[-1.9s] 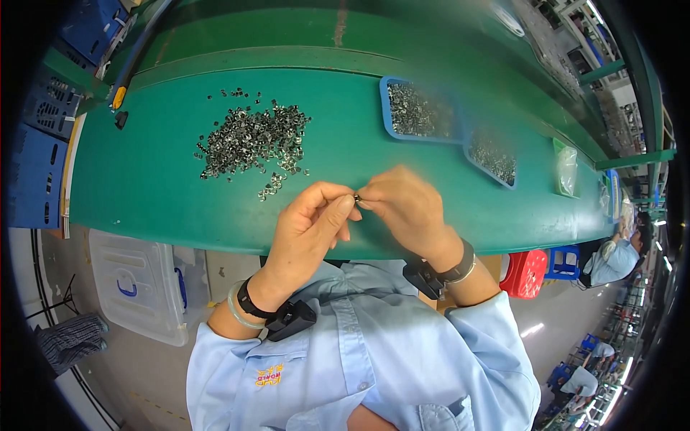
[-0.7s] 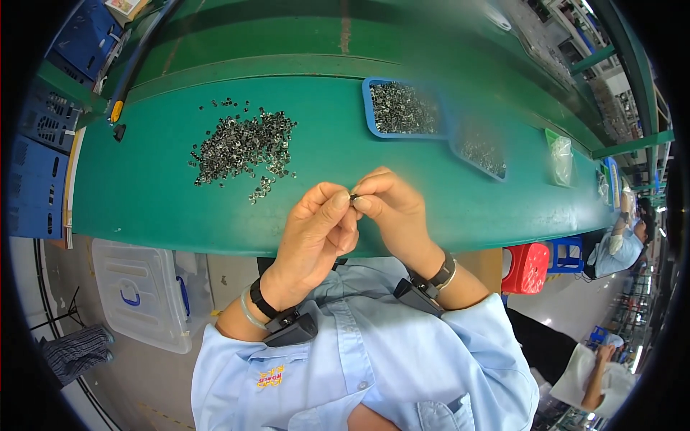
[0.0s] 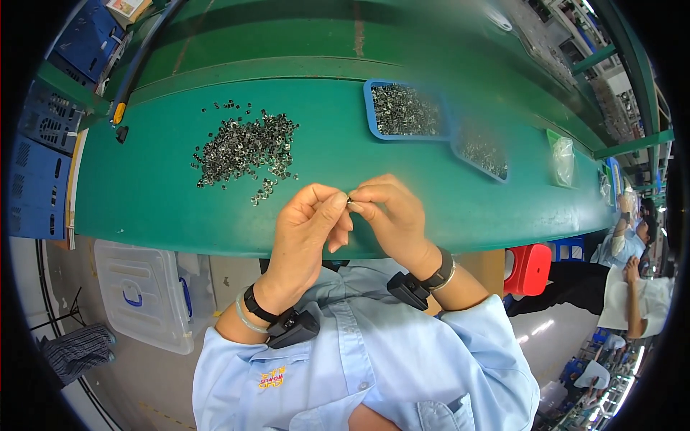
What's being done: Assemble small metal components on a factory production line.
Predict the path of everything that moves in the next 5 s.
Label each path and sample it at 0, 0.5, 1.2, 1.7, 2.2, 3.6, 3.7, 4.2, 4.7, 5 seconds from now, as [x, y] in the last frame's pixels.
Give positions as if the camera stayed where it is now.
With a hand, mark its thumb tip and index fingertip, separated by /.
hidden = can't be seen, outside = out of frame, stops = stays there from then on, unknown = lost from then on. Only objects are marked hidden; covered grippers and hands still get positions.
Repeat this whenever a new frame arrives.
small black metal component: [295, 177] [295, 177] [295, 177] [295, 177] [295, 177] [366, 206] [366, 206] [362, 212] [364, 210] [361, 220]
left hand: [337, 194]/[344, 205] [336, 193]/[342, 201] [343, 192]/[347, 204] [326, 198]/[331, 201] [301, 234]/[307, 234] [357, 203]/[363, 205] [355, 202]/[360, 206] [351, 207]/[354, 215] [347, 203]/[353, 215] [345, 211]/[353, 221]
right hand: [351, 206]/[355, 198] [352, 204]/[354, 196] [359, 205]/[360, 199] [395, 133]/[402, 129] [305, 181]/[309, 169] [369, 213]/[372, 199] [368, 213]/[371, 199] [363, 220]/[367, 209] [364, 218]/[368, 207] [362, 226]/[366, 217]

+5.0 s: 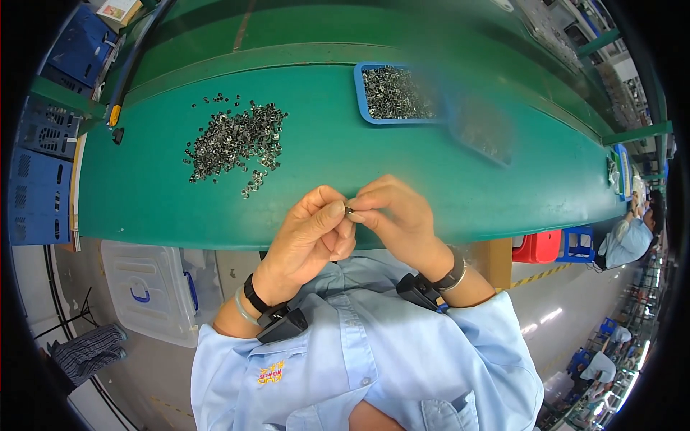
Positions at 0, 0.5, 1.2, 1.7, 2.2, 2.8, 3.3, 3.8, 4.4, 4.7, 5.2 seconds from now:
small black metal component: [348, 210] [348, 207] [361, 177] hidden hidden hidden hidden hidden hidden hidden hidden
small black metal component: hidden hidden hidden hidden [329, 122] [332, 171] [342, 194] [340, 198] [344, 202] [345, 195] [346, 203]
left hand: [332, 201]/[342, 211] [338, 197]/[340, 208] [335, 189]/[343, 197] [304, 200]/[313, 204] [301, 201]/[313, 201] [312, 181]/[324, 185] [329, 191]/[341, 198] [328, 193]/[341, 199] [332, 196]/[340, 205] [335, 191]/[341, 202] [329, 194]/[340, 201]
right hand: [352, 216]/[356, 206] [350, 212]/[354, 205] [369, 182]/[369, 174] [304, 106]/[286, 99] [347, 122]/[337, 117] [341, 175]/[337, 164] [350, 201]/[348, 188] [349, 204]/[350, 192] [349, 209]/[352, 200] [350, 202]/[353, 192] [351, 211]/[354, 201]

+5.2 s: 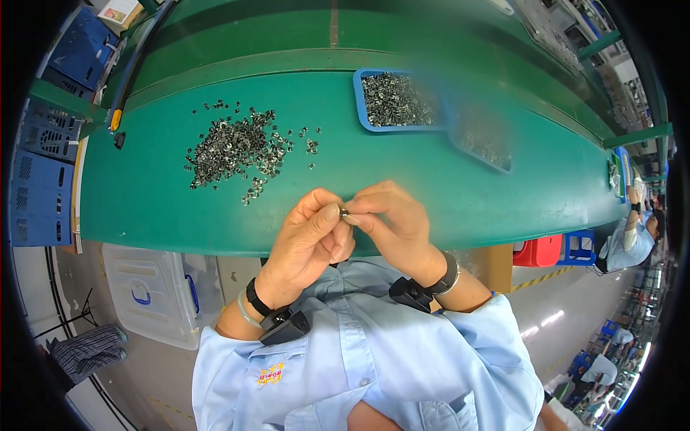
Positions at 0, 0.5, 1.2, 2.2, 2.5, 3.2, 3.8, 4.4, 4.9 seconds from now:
small black metal component: hidden hidden hidden [323, 156] [343, 187] [348, 208] [338, 201] [342, 215] [344, 214]
left hand: [327, 203]/[338, 210] [327, 202]/[333, 211] [337, 205]/[343, 214] [290, 198]/[302, 195] [328, 187]/[341, 189] [339, 201]/[345, 208] [328, 196]/[334, 203] [327, 206]/[337, 214] [327, 202]/[337, 217]
right hand: [349, 219]/[352, 210] [346, 217]/[346, 211] [350, 220]/[353, 213] [330, 159]/[330, 152] [351, 186]/[347, 183] [353, 213]/[357, 206] [348, 208]/[348, 202] [346, 221]/[349, 214] [347, 221]/[350, 213]

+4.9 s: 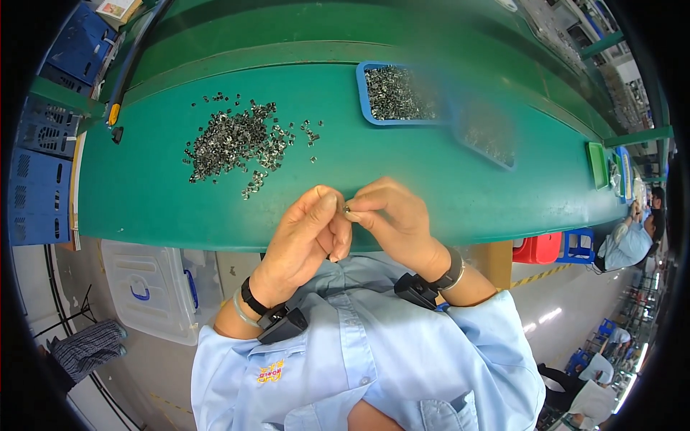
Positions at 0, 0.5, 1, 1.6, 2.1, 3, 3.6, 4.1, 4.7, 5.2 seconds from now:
small black metal component: hidden hidden [318, 123] [343, 185] [345, 187] [345, 197] [348, 201] [342, 203] [345, 195] [342, 203]
left hand: [331, 197]/[341, 212] [323, 190]/[334, 200] [315, 196]/[324, 201] [339, 187]/[342, 185] [332, 180]/[344, 181] [337, 195]/[345, 198] [337, 197]/[345, 199] [334, 201]/[341, 201] [327, 195]/[336, 200] [328, 198]/[337, 205]
right hand: [351, 216]/[354, 208] [405, 131]/[406, 122] [330, 127]/[326, 117] [347, 180]/[344, 184] [352, 194]/[348, 180] [359, 207]/[354, 194] [358, 208]/[356, 198] [352, 208]/[348, 198] [352, 203]/[346, 189] [348, 210]/[347, 198]

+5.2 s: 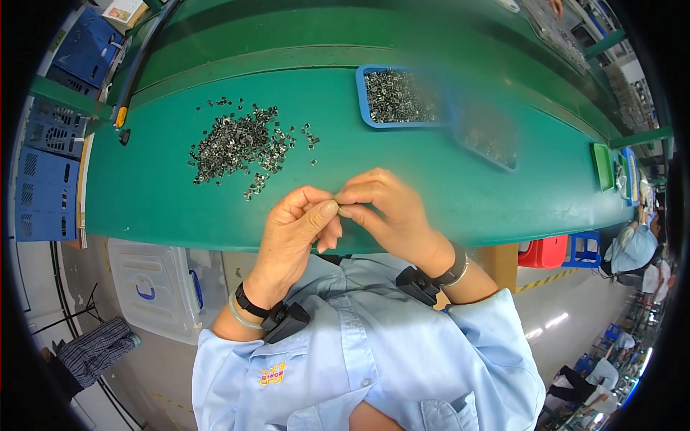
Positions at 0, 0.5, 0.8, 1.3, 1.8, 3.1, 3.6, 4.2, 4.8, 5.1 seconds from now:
small black metal component: hidden hidden hidden hidden hidden hidden hidden [324, 149] [340, 200] [337, 198]
left hand: [325, 200]/[334, 207] [320, 201]/[329, 210] [323, 202]/[328, 209] [321, 194]/[329, 207] [325, 198]/[330, 208] [324, 205]/[330, 204] [312, 202]/[318, 204] [302, 195]/[312, 195] [328, 196]/[342, 199] [324, 192]/[338, 201]
right hand: [345, 212]/[344, 200] [341, 215]/[343, 206] [338, 214]/[341, 206] [341, 211]/[344, 201] [341, 210]/[344, 201] [341, 209]/[343, 200] [405, 107]/[407, 97] [331, 155]/[331, 145] [345, 208]/[344, 191] [347, 206]/[345, 193]

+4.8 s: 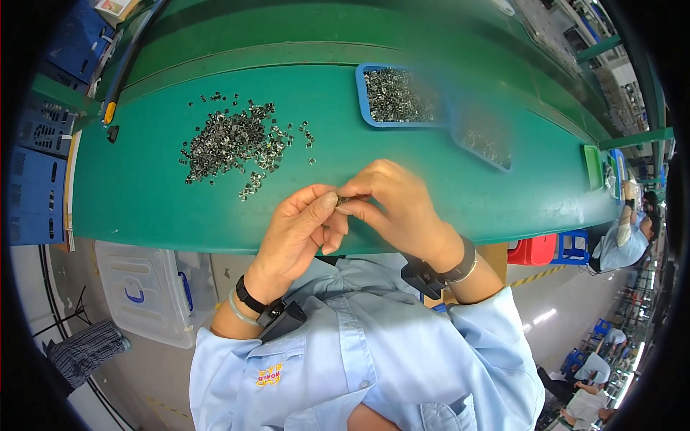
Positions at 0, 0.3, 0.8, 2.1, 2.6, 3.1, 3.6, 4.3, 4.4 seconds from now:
small black metal component: [342, 200] [337, 198] [336, 197] [350, 222] [348, 221] hidden hidden hidden hidden
small black metal component: [313, 161] [313, 161] [313, 161] [313, 161] [313, 161] [313, 161] [315, 174] [342, 204] [344, 206]
left hand: [329, 197]/[343, 200] [324, 193]/[338, 202] [323, 191]/[336, 200] [333, 214]/[344, 222] [333, 211]/[340, 220] [314, 217]/[323, 223] [299, 200]/[309, 204] [327, 200]/[344, 211] [329, 201]/[345, 211]
right hand: [346, 208]/[346, 192] [347, 207]/[345, 193] [346, 203]/[348, 192] [353, 228]/[359, 218] [348, 225]/[354, 217] [389, 110]/[388, 99] [325, 179]/[320, 169] [348, 212]/[349, 199] [350, 211]/[352, 200]

